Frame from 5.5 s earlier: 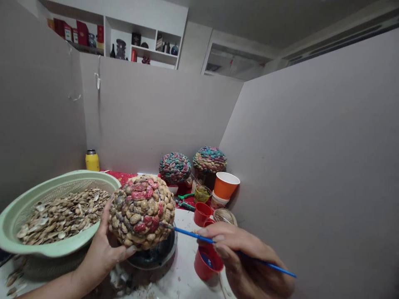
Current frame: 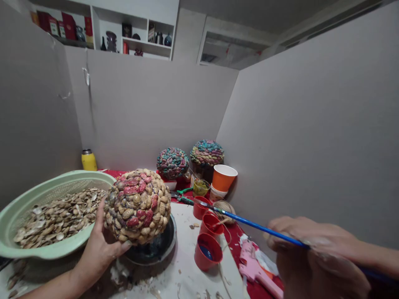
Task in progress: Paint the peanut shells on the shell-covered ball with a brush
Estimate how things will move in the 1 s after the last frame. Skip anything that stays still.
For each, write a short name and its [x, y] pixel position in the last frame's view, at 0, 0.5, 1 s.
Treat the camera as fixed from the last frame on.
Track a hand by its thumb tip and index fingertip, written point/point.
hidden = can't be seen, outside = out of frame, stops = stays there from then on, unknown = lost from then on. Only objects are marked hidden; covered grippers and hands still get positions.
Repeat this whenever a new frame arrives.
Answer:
peanut shell-covered ball: [137, 206] [130, 195] [126, 183]
left hand: [136, 237]/[109, 196] [111, 227]/[105, 187] [97, 199]/[109, 179]

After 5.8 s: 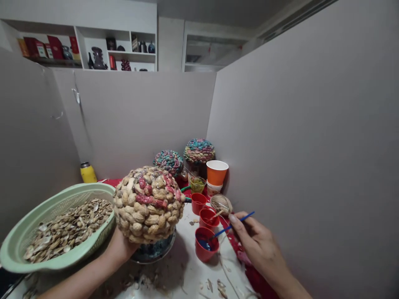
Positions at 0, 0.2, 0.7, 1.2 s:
peanut shell-covered ball: [149, 204] [153, 207] [157, 210] [155, 210]
blue paintbrush: [231, 227] [239, 222] [253, 200] [222, 190]
left hand: [151, 230]/[140, 202] [154, 231]/[146, 204] [153, 232]/[151, 217] [152, 228]/[154, 216]
right hand: [227, 216]/[227, 226] [238, 210]/[239, 218] [272, 187]/[268, 196] [238, 178]/[232, 188]

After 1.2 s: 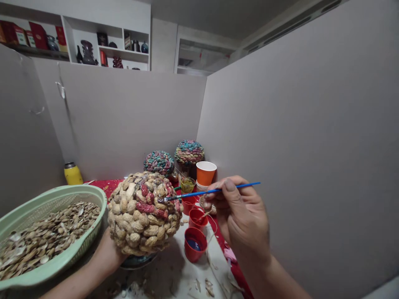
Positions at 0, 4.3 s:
peanut shell-covered ball: [145, 213] [156, 168]
blue paintbrush: [211, 192] [197, 189]
left hand: [141, 233]/[143, 219] [148, 191]/[135, 177]
right hand: [226, 180]/[220, 190] [180, 194]/[189, 169]

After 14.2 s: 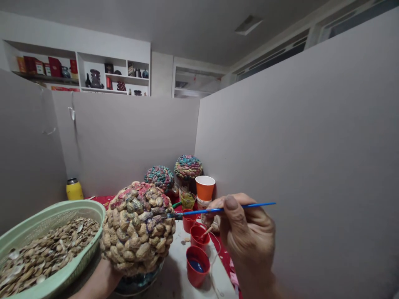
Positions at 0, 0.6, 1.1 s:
blue paintbrush: [221, 209] [219, 205] [212, 220]
right hand: [223, 200]/[220, 208] [225, 194]/[217, 204] [215, 218]/[209, 219]

